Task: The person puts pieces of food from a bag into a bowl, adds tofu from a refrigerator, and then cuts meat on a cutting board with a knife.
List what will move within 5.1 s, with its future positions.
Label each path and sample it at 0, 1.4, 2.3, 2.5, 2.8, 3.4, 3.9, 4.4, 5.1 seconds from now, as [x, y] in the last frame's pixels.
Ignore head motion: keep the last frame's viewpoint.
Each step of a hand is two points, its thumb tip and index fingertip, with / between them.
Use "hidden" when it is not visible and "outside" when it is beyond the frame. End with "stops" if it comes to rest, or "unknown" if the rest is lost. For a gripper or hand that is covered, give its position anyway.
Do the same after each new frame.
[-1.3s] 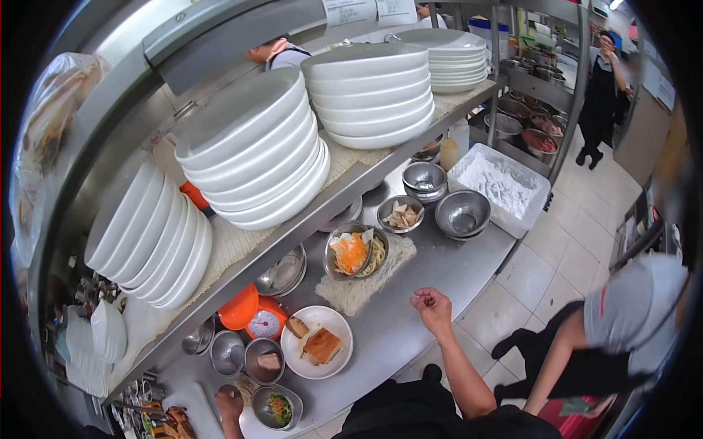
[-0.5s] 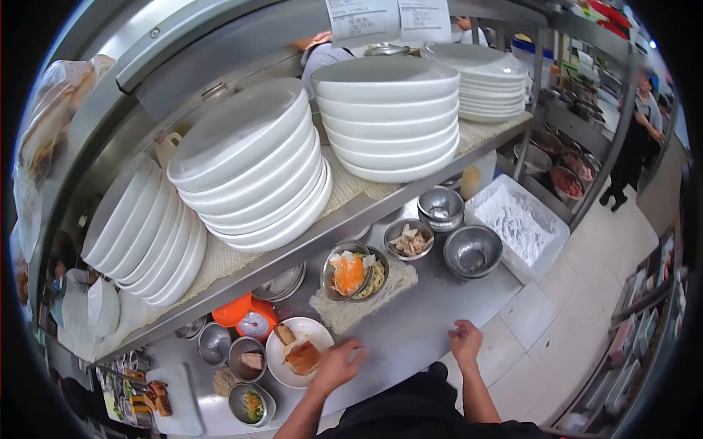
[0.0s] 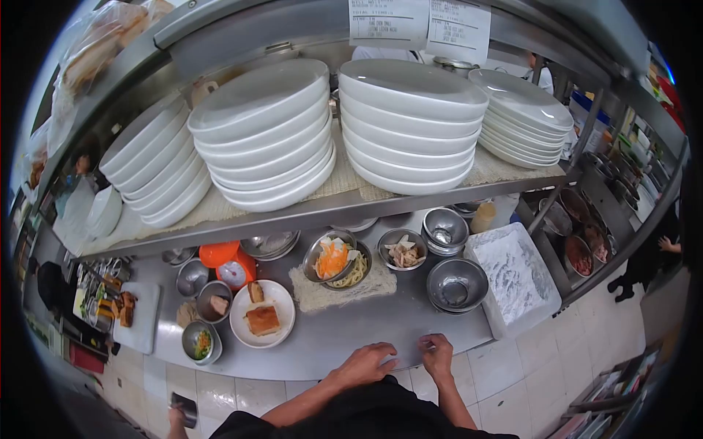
tan clay pot: hidden hidden hidden hidden hidden hidden hidden [591, 246] [619, 279]
left hand: [396, 359]/[394, 351] [493, 396]/[484, 391] [572, 304]/[568, 302] [576, 291]/[572, 288] [589, 275]/[587, 268] [563, 228]/[560, 220] [573, 235]/[571, 224] [586, 240]/[581, 235] [599, 299]/[602, 295]
right hand: [419, 341]/[422, 336] [492, 398]/[493, 399] [555, 358]/[555, 359] [550, 355]/[549, 355] [555, 355]/[554, 356] [557, 361]/[557, 360] [557, 358]/[557, 357] [555, 358]/[555, 358] [609, 298]/[600, 297]

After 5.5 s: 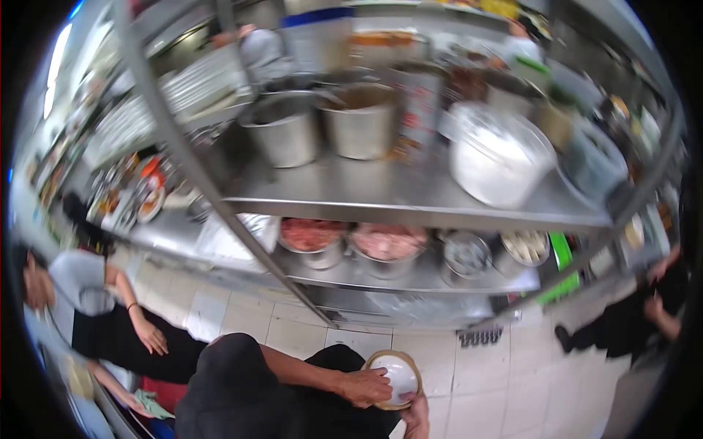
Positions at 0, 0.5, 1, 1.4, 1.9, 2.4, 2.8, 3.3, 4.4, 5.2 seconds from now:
tan clay pot: [392, 380] [204, 301] [147, 254] [131, 224] [136, 218] [150, 221] [126, 219] hidden hidden hidden
round white pot lid: [393, 379] [244, 309] [184, 264] [156, 238] [153, 213] [165, 271] [187, 322] [247, 331] [572, 351] [634, 286]
left hand: [369, 401]/[377, 395] [219, 303]/[232, 300] [168, 258]/[180, 262] [145, 238]/[151, 243] [147, 229]/[153, 235] [152, 223]/[157, 230] [167, 268]/[176, 272] [240, 326]/[255, 322] [575, 341]/[570, 342] [637, 285]/[631, 285]
right hand: [403, 393]/[405, 375] [261, 320]/[265, 297] [186, 258]/[191, 243] [161, 223]/[169, 223] [154, 204]/[158, 210] [165, 273]/[167, 280] [193, 336]/[194, 339] [269, 350]/[281, 356] [614, 348]/[612, 349] [635, 319]/[633, 322]

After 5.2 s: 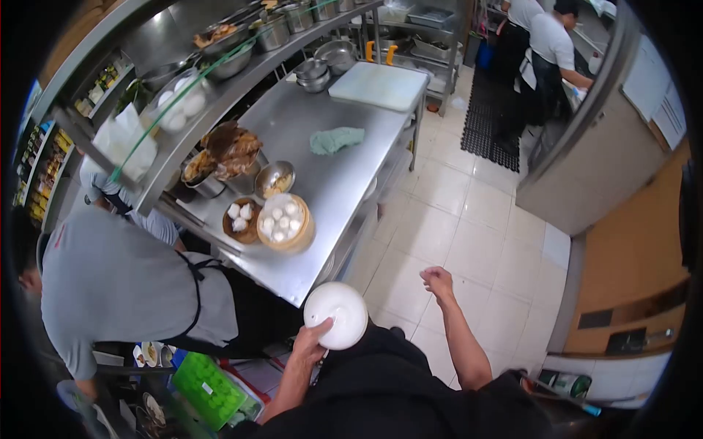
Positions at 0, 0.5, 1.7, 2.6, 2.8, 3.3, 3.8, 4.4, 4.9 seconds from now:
round white pot lid: [335, 315] [355, 212] [399, 169] [354, 295] [342, 357] [325, 430] outside outside outside
round white plate: hidden hidden hidden [342, 262] [323, 330] [301, 410] outside outside outside
left hand: [333, 318]/[334, 310] [346, 209]/[345, 216] [388, 168]/[391, 174] [339, 300]/[338, 297] [332, 366]/[325, 361] outside/[316, 434] outside outside unknown
right hand: [422, 271]/[425, 271] [415, 159]/[418, 158] [406, 124]/[402, 127] [349, 228]/[337, 231] [129, 112]/[134, 100] [106, 93]/[113, 83] outside outside unknown

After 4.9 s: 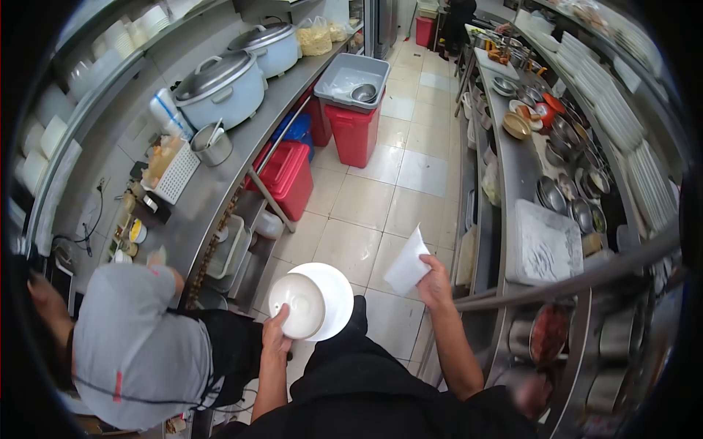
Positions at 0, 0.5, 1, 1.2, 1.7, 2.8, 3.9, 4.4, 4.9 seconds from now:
round white pot lid: [297, 305] [321, 132] [301, 69] [294, 64] [288, 63] [329, 21] hidden hidden hidden
round white plate: [323, 300] [337, 135] [311, 73] [303, 67] [292, 62] [331, 24] hidden hidden hidden
white paper napkin: [408, 263] [464, 228] [404, 92] [378, 76] [340, 46] hidden hidden hidden hidden
left hand: [287, 301]/[292, 297] [310, 148]/[311, 151] [286, 99]/[285, 104] [283, 89]/[283, 95] [280, 85]/[280, 92] [286, 71]/[277, 76] unknown
right hand: [423, 255]/[417, 252] [474, 214]/[469, 215] [413, 83]/[409, 86] [387, 67]/[384, 69] [338, 51]/[338, 51] [396, 81]/[397, 79] unknown

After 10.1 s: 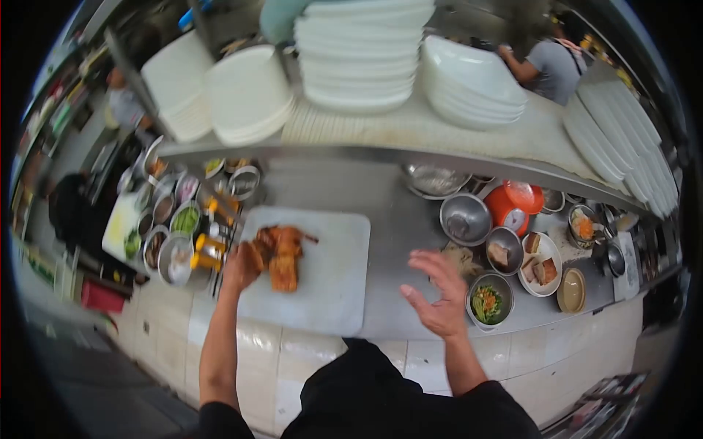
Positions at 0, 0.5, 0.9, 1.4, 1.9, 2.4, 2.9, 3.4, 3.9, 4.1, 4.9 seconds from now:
teal cloth: [286, 15] [286, 15] [286, 15] outside outside outside hidden hidden hidden hidden hidden
white square dish: [368, 9] [368, 9] [368, 9] outside outside [514, 8] [465, 286] [402, 291] [401, 290] [407, 258] [367, 190]
white square dish: [366, 21] [366, 21] [366, 21] [370, 15] [382, 11] [509, 21] [459, 288] [402, 294] [401, 293] [406, 264] [392, 240]
white square dish: [364, 32] [364, 32] [364, 32] [367, 26] [377, 24] [500, 29] [450, 289] [401, 297] [400, 295] stops
left hand: [256, 268]/[245, 240] [260, 274]/[249, 234] [303, 249]/[308, 211] outside outside outside [352, 14]/outside [380, 293]/[367, 290] [376, 291]/[368, 296] [380, 261]/[372, 269] [304, 267]/[299, 268]
right hand: [405, 284]/[414, 261] [458, 89]/[468, 91] [465, 63]/[473, 61] [419, 1]/[425, 18] [431, 6]/[433, 19] [556, 63]/[545, 70] [466, 319]/[463, 320] [417, 309]/[419, 309] [428, 304]/[433, 307] [434, 275]/[439, 274] [392, 195]/[394, 203]

